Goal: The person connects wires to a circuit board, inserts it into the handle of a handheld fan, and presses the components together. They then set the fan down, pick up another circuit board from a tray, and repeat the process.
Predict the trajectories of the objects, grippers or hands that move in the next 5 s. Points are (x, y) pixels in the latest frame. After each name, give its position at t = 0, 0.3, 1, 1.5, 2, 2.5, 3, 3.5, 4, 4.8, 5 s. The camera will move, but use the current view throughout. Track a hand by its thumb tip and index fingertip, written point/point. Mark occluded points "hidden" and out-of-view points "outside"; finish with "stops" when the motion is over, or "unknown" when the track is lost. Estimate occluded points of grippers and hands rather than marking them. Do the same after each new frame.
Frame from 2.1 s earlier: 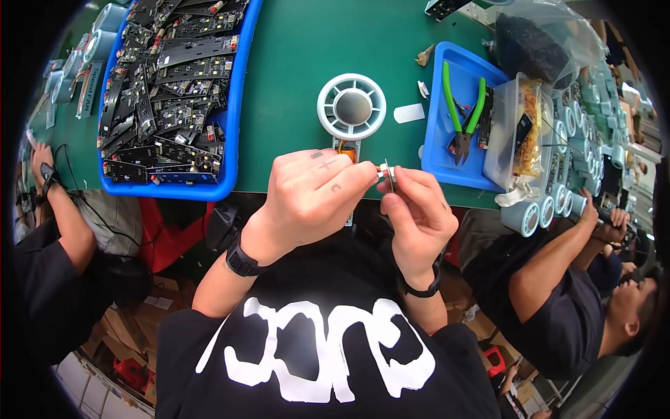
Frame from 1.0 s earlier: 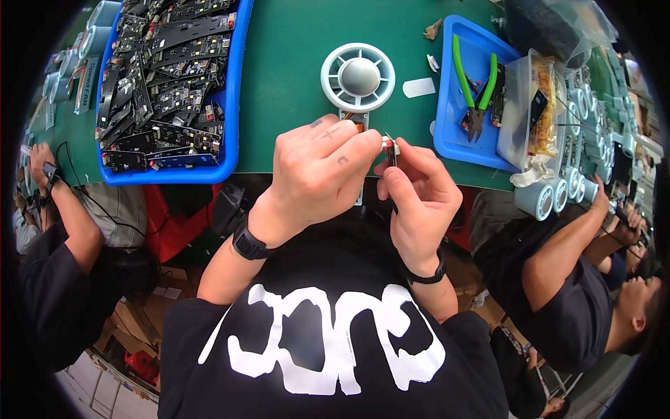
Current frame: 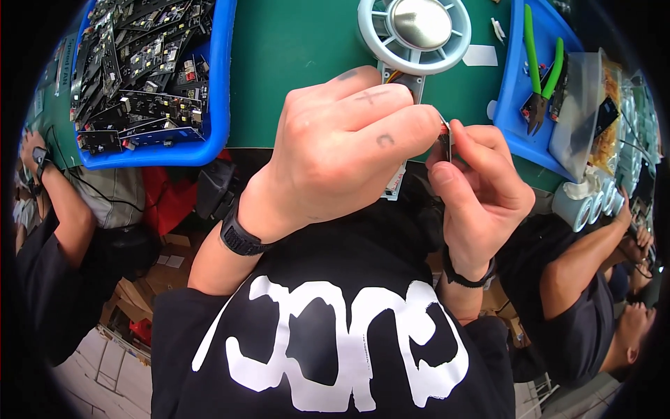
black circuit board: (449, 147) (449, 146) (446, 132) (453, 117) (443, 104) (440, 117) (441, 98) (439, 109) (434, 130) (406, 131) (410, 108)
left hand: (416, 126)/(424, 121) (418, 128)/(423, 122) (406, 123)/(414, 89) (393, 102)/(403, 75) (394, 94)/(409, 70) (404, 89)/(404, 84) (398, 107)/(410, 79) (396, 127)/(413, 92) (380, 125)/(404, 90) (352, 138)/(379, 106) (355, 127)/(380, 96)
right hand: (426, 166)/(446, 126) (428, 171)/(445, 131) (439, 149)/(454, 119) (447, 135)/(462, 95) (442, 126)/(451, 84) (432, 135)/(448, 100) (430, 116)/(444, 88) (426, 115)/(445, 90) (426, 124)/(442, 93) (400, 123)/(415, 96) (394, 105)/(420, 77)

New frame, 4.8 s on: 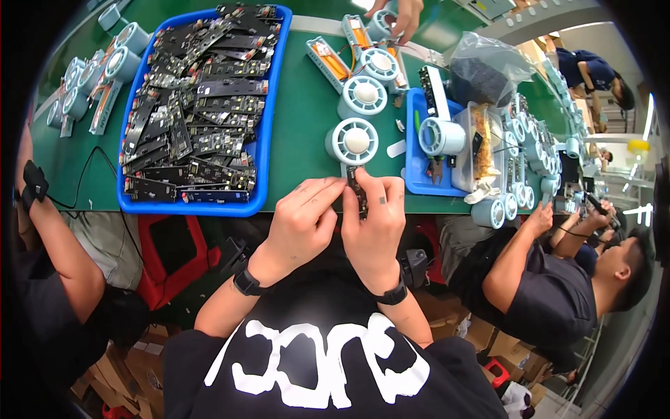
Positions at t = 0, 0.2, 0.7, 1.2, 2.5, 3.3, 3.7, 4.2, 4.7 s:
light blue handheld fan: (354, 153) (358, 146) (319, 174) (317, 176) (314, 121) (306, 117) (312, 123) (301, 121) (305, 123)
black circuit board: (358, 193) (358, 180) hidden hidden (326, 170) (331, 169) (323, 163) stops
left hand: (328, 203)/(342, 181) (329, 196)/(342, 176) (331, 195)/(335, 179) (334, 187)/(347, 174) (335, 153)/(340, 136) (340, 153)/(332, 135) (333, 157)/(324, 140) (326, 153)/(320, 133) (330, 158)/(325, 140)
right hand: (354, 189)/(360, 172) (349, 180)/(361, 162) (332, 212)/(342, 188) (332, 212)/(344, 186) (329, 212)/(323, 190) (345, 206)/(359, 178) (339, 201)/(350, 171) (328, 198)/(337, 172) (333, 203)/(339, 175)

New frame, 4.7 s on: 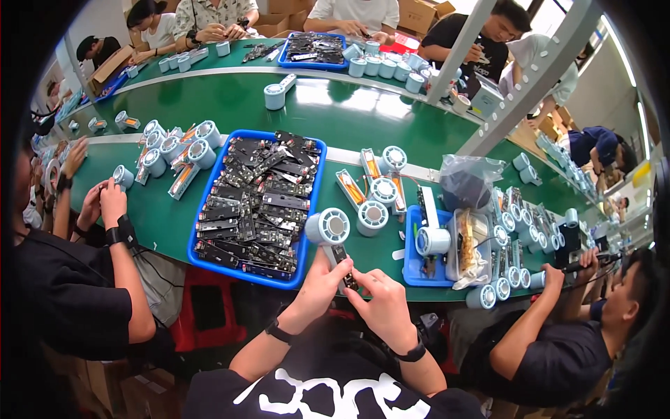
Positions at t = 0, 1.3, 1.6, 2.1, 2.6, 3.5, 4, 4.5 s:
light blue handheld fan: (332, 235) (328, 227) (313, 215) (339, 116) (388, 103) (438, 156) (438, 156) hidden
black circuit board: (343, 263) (344, 259) (329, 246) (366, 138) hidden hidden hidden hidden
light blue handheld fan with orange battery: (367, 212) (367, 212) (367, 212) (367, 212) (367, 212) (367, 212) (345, 211) (345, 212)
light blue fan with dangling board: (432, 235) (432, 235) (432, 235) (432, 235) (432, 235) (432, 235) (429, 227) (438, 172)
left hand: (349, 260)/(346, 247) (353, 257)/(351, 242) (342, 247)/(341, 233) (315, 278)/(310, 260) (323, 326)/(324, 320) (361, 259)/(362, 230) (348, 228)/(345, 203) (346, 231)/(344, 205)
right hand: (348, 291)/(353, 271) (342, 280)/(344, 274) (334, 271)/(336, 262) (365, 162)/(377, 171) (394, 118)/(407, 117) (401, 186)/(413, 172) (420, 235)/(440, 206) (425, 171)/(426, 150)

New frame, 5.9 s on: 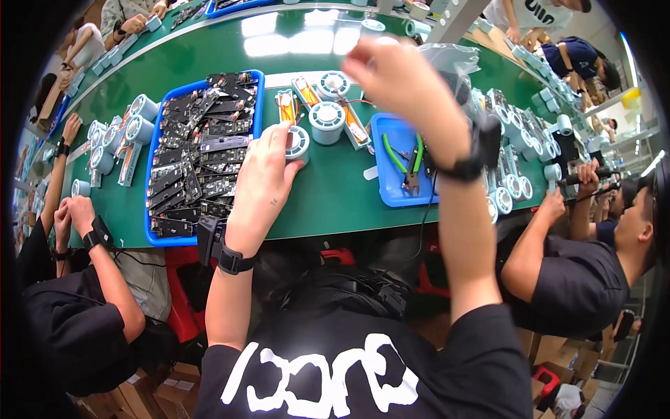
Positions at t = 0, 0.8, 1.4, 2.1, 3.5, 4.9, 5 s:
light blue handheld fan with orange battery: (293, 136) (296, 120) (290, 129) stops
light blue handheld fan with orange battery: (323, 117) (365, 156) (307, 188) (332, 184) (326, 168) stops
black circuit board: hidden hidden hidden hidden (332, 258) (306, 234) (310, 232)
left hand: (296, 161)/(289, 127) (298, 149)/(293, 111) (319, 239)/(306, 214) (315, 240)/(310, 229) (304, 270)/(299, 263) (303, 220)/(305, 199) (308, 219)/(307, 199)
right hand: (342, 83)/(349, 62) (361, 174)/(377, 115) (314, 198)/(312, 152) (350, 180)/(356, 150) (342, 258)/(341, 252) (324, 206)/(322, 198) (324, 208)/(323, 200)

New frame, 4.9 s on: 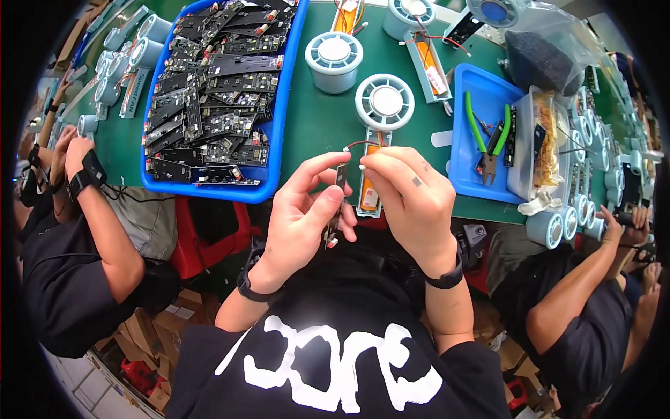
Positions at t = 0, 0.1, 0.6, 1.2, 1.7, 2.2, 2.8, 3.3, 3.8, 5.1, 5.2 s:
black circuit board: (337, 204) (343, 203) (342, 194) (370, 196) (335, 187) (341, 191) (339, 192) (341, 183) (342, 177) (347, 179) (348, 171)
left hand: (337, 187)/(346, 155) (344, 188)/(349, 155) (349, 195)/(345, 154) (358, 209)/(352, 188) (338, 184)/(348, 149) (346, 184)/(354, 154) (345, 184)/(353, 155) (347, 184)/(351, 155) (343, 181)/(352, 153) (348, 185)/(363, 163) (344, 174)/(358, 155)
right hand: (370, 172)/(370, 162) (369, 174)/(370, 165) (372, 171)/(376, 163) (390, 151)/(398, 148) (368, 166)/(375, 162) (369, 165)/(373, 164) (369, 168)/(373, 164) (371, 169)/(365, 160) (369, 170)/(367, 163) (367, 178)/(371, 167) (363, 170)/(368, 159)

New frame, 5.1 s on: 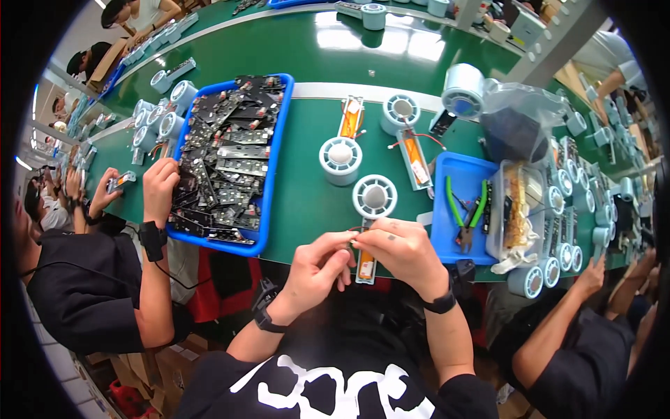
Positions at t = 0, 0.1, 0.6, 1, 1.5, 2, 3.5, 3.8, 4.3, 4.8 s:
black circuit board: (348, 249) (348, 243) (366, 241) (325, 247) (311, 244) hidden (404, 230) (399, 257) (396, 242) (396, 235)
left hand: (348, 254)/(361, 236) (345, 245)/(356, 230) (354, 242)/(366, 230) (324, 236)/(334, 226) (311, 220)/(319, 218) (325, 226)/(335, 222) (368, 237)/(372, 230) (370, 237)/(376, 228) (370, 238)/(371, 233) (374, 244)/(379, 237)
right hand: (363, 248)/(366, 240) (360, 242)/(363, 234) (375, 239)/(374, 232) (350, 240)/(354, 237) (335, 231)/(344, 230) (349, 246)/(361, 245) (402, 234)/(401, 208) (398, 244)/(395, 223) (384, 241)/(393, 215) (382, 239)/(398, 215)

